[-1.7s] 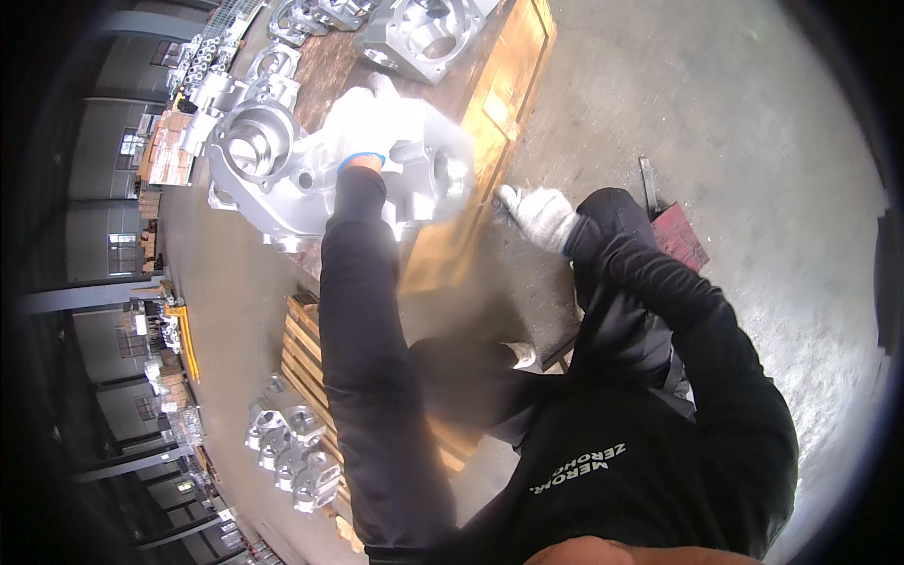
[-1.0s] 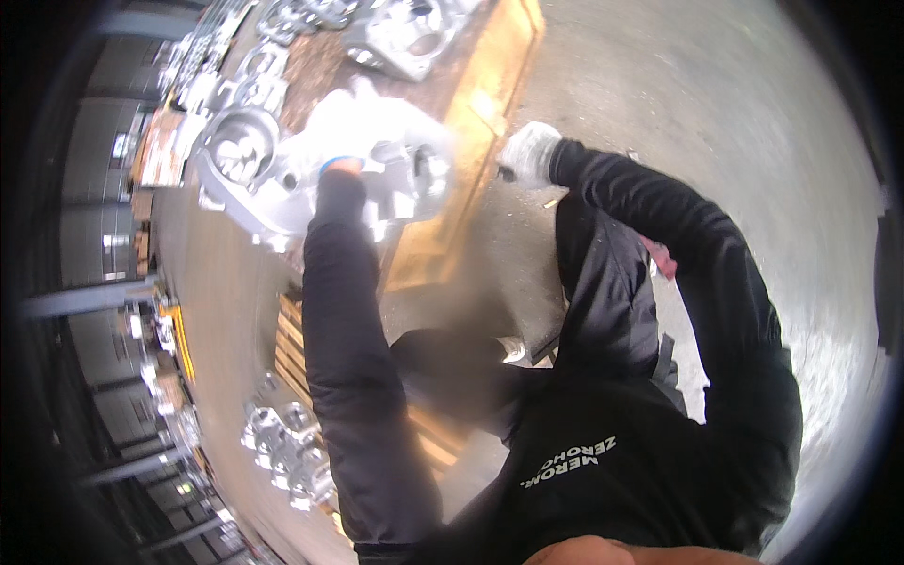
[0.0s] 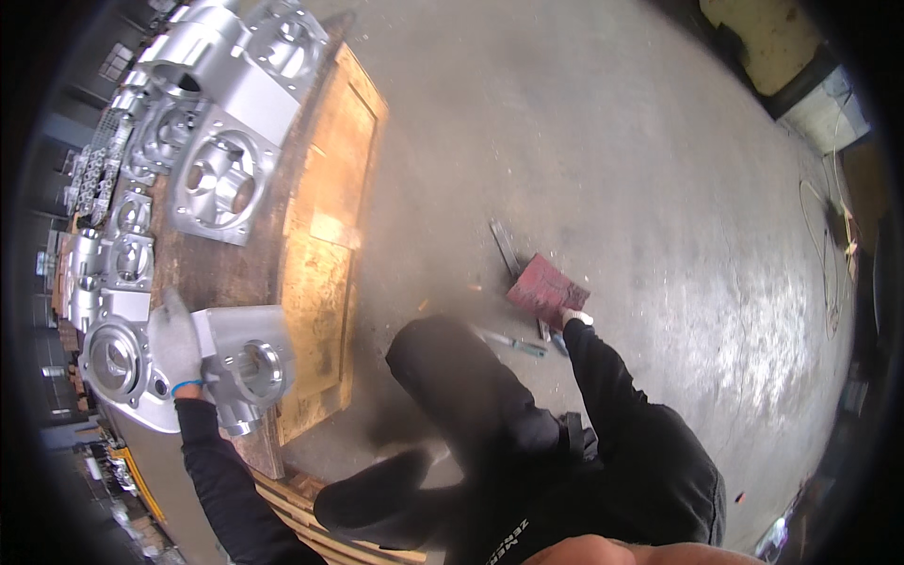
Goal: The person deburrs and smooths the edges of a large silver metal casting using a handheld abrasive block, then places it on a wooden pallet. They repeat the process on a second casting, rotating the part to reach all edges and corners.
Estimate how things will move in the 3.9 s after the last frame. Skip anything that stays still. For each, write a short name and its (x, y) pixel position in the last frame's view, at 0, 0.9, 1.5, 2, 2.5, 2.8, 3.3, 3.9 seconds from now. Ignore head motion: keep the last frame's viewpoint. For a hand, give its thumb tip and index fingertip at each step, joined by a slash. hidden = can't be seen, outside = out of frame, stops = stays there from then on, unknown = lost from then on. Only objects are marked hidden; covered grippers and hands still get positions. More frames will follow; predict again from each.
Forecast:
large silver metal casting: (201, 360) (185, 376) (185, 376) (185, 376) (177, 373) (185, 351) (176, 355) (176, 344)
dark red abrasive pad: (547, 292) (371, 439) hidden hidden (263, 376) (250, 372) (254, 424) (254, 432)
left hand: (168, 287)/(172, 310) (362, 373)/(376, 356) (348, 406)/(363, 382) (329, 409)/(328, 389) (179, 342)/(160, 322) (218, 291)/(207, 289) (221, 328)/(213, 317) (221, 323)/(215, 314)
right hand: (553, 305)/(565, 305) (396, 342)/(392, 326) (346, 453)/(346, 442) (352, 390)/(337, 365) (317, 323)/(281, 338) (315, 331)/(273, 342) (315, 390)/(283, 385) (301, 386)/(278, 378)

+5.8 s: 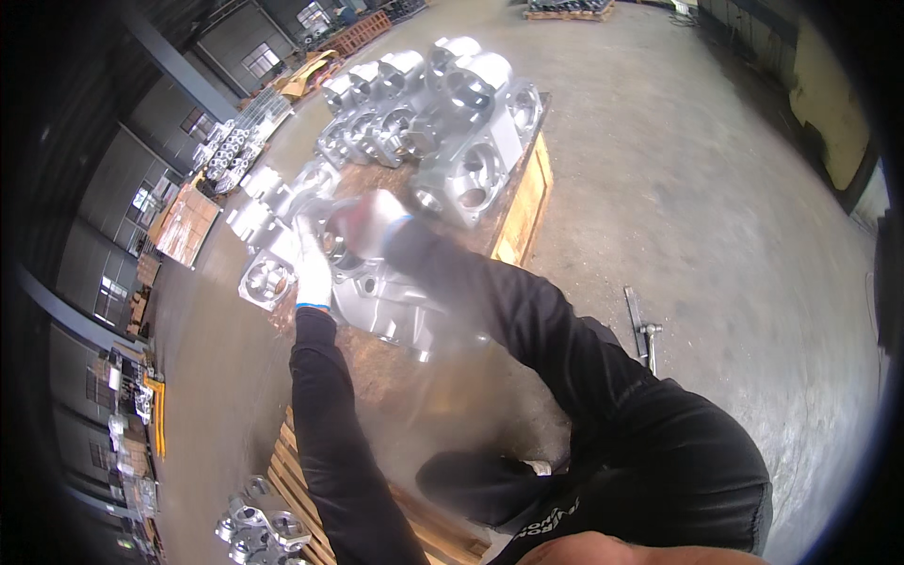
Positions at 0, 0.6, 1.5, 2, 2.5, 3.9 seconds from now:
large silver metal casting: (379, 290) (398, 301) (394, 294) (394, 327) (373, 326) (381, 318)
dark red abrasive pad: (353, 222) (355, 249) (481, 240) (482, 355) (377, 412) (388, 392)
left hand: (310, 225)/(304, 208) (314, 210)/(305, 204) (325, 202)/(305, 195) (336, 224)/(329, 214) (311, 278)/(302, 257) (322, 381)/(314, 370)
right hand: (347, 236)/(364, 239) (389, 262)/(381, 245) (511, 256)/(487, 250) (491, 368)/(465, 348) (408, 428)/(384, 411) (380, 403)/(372, 405)

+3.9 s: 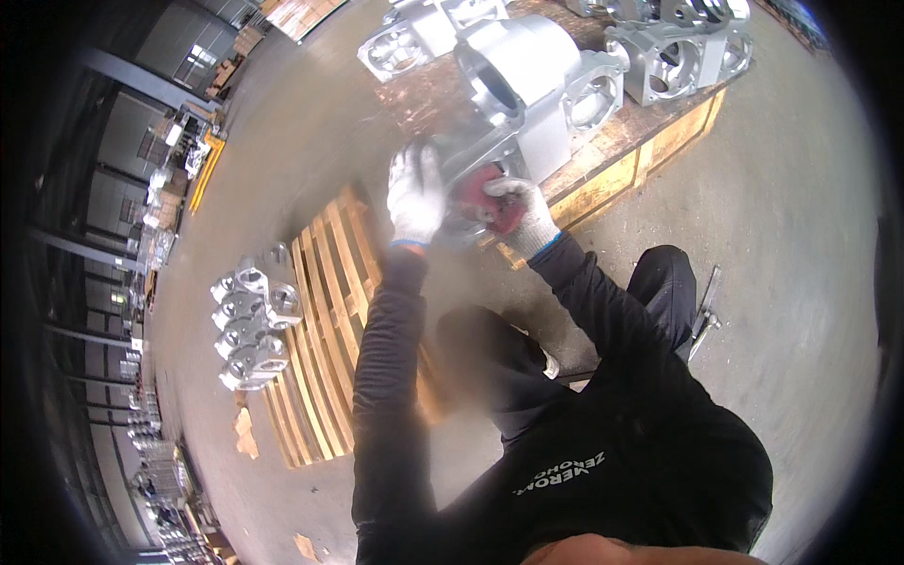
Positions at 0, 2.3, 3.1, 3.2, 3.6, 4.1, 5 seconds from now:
large silver metal casting: (516, 127) (520, 126) (530, 130) (530, 130) (533, 131) (520, 141) (533, 132)
dark red abrasive pad: (490, 198) (506, 177) (611, 180) (638, 155) (609, 111) (605, 137) (573, 144)
left hand: (426, 152)/(419, 140) (508, 204)/(506, 193) (569, 221)/(530, 207) (504, 219)/(448, 227) (441, 216)/(418, 193) (418, 211)/(408, 192) (466, 43)/(460, 33)
right hand: (474, 204)/(464, 203) (559, 24)/(563, 20) (617, 186)/(612, 173) (634, 159)/(653, 142) (617, 120)/(609, 110) (612, 159)/(611, 149) (573, 152)/(572, 146)

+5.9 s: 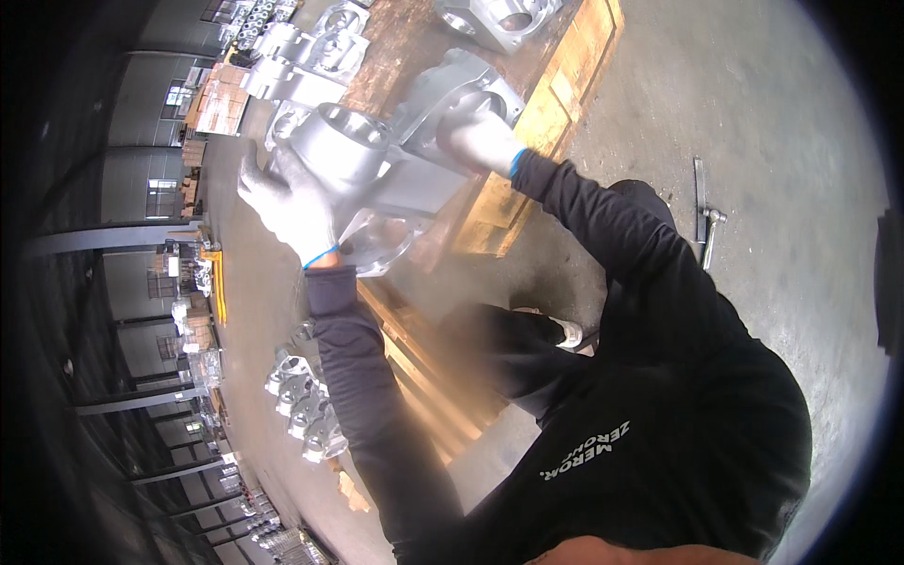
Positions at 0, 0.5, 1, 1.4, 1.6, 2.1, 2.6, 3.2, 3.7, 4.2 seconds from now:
dark red abrasive pad: (474, 138) (484, 137) (474, 123) (499, 111) (496, 109) (488, 110) (497, 125) (579, 76) (524, 89) (498, 148)
small gray abrasive block: hidden (533, 183) hidden hidden hidden hidden (563, 100) hidden hidden hidden
left hand: (279, 148)/(250, 145) (479, 167)/(475, 162) (468, 125)/(463, 118) (502, 128)/(501, 118) (501, 127)/(501, 125) (480, 106)/(482, 101) (499, 141)/(494, 136) (401, 201)/(350, 220) (272, 169)/(256, 167) (259, 154)/(257, 160)
right hand: (460, 155)/(451, 153) (500, 145)/(492, 135) (443, 47)/(451, 24) (457, 66)/(455, 51) (474, 65)/(460, 56) (467, 65)/(452, 58) (548, 107)/(541, 89) (572, 84)/(580, 63) (528, 107)/(517, 89) (532, 170)/(500, 163)

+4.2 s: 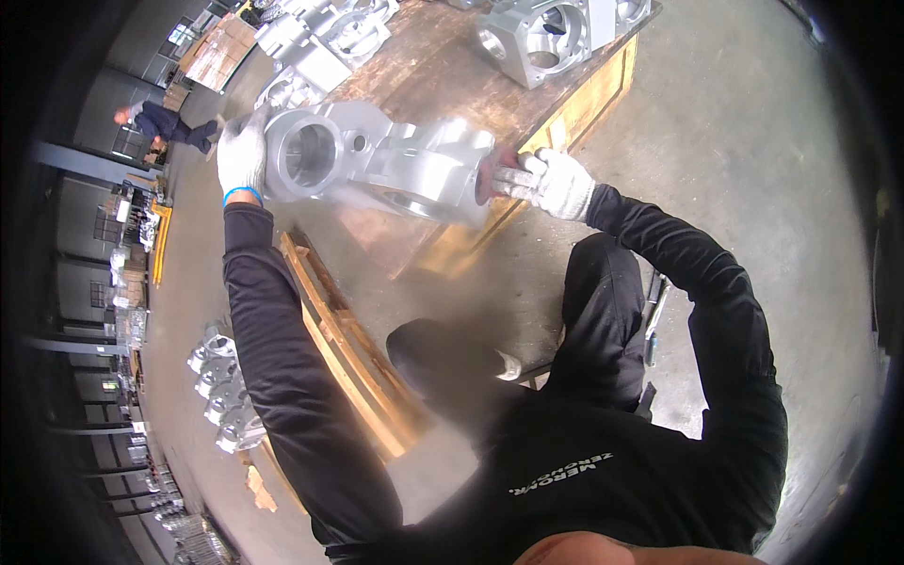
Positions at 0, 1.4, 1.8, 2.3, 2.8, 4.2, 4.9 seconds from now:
large silver metal casting: (384, 162) (372, 163) (379, 161) (363, 177) (368, 179) (374, 187) (357, 203)
dark red abrasive pad: (494, 172) (486, 181) (505, 182) (328, 147) (322, 152) (441, 152) (450, 153)
left hand: (258, 108)/(251, 115) (253, 111)/(255, 117) (261, 109)/(256, 116) (271, 104)/(256, 111) (267, 102)/(259, 116) (256, 128)/(261, 123) (248, 138)/(253, 130)
right hand: (520, 201)/(492, 187) (520, 199)/(486, 189) (533, 209)/(513, 175) (345, 173)/(326, 155) (342, 179)/(321, 164) (462, 155)/(449, 148) (482, 177)/(468, 155)

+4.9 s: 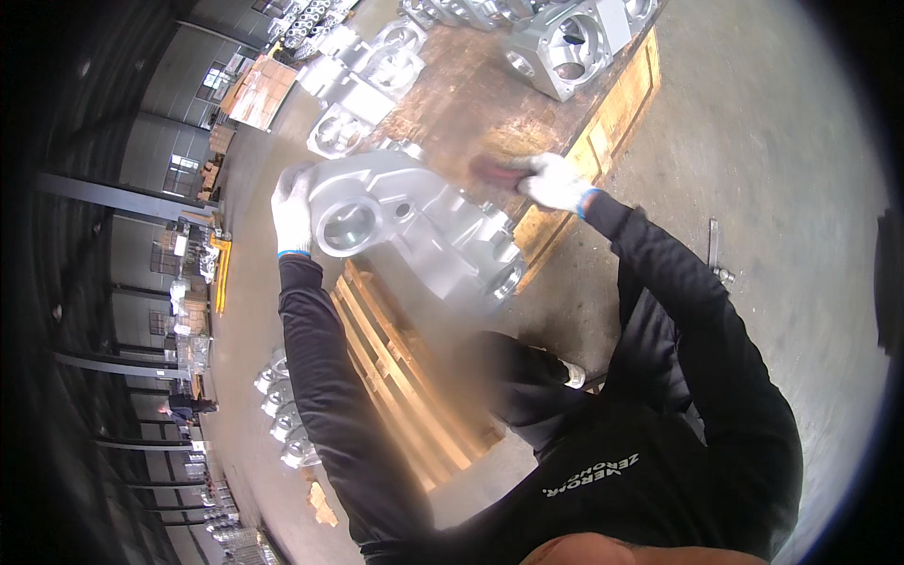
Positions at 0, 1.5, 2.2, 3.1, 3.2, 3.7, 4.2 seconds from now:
large silver metal casting: (417, 226) (413, 225) (418, 219) (363, 222) (361, 223) (398, 223) (387, 223)
dark red abrasive pad: (497, 172) hidden (654, 141) hidden hidden hidden hidden
small gray abrasive block: hidden hidden hidden (631, 166) (571, 171) hidden hidden
left hand: (308, 173)/(311, 166) (307, 178)/(311, 168) (315, 153)/(320, 148) (331, 156)/(345, 169) (339, 156)/(353, 166) (397, 156)/(415, 180) (373, 157)/(391, 182)
right hand: (530, 192)/(515, 173) (430, 151)/(439, 160) (650, 160)/(658, 143) (615, 165)/(621, 162) (555, 160)/(566, 166) (431, 175)/(427, 206) (410, 188)/(426, 203)

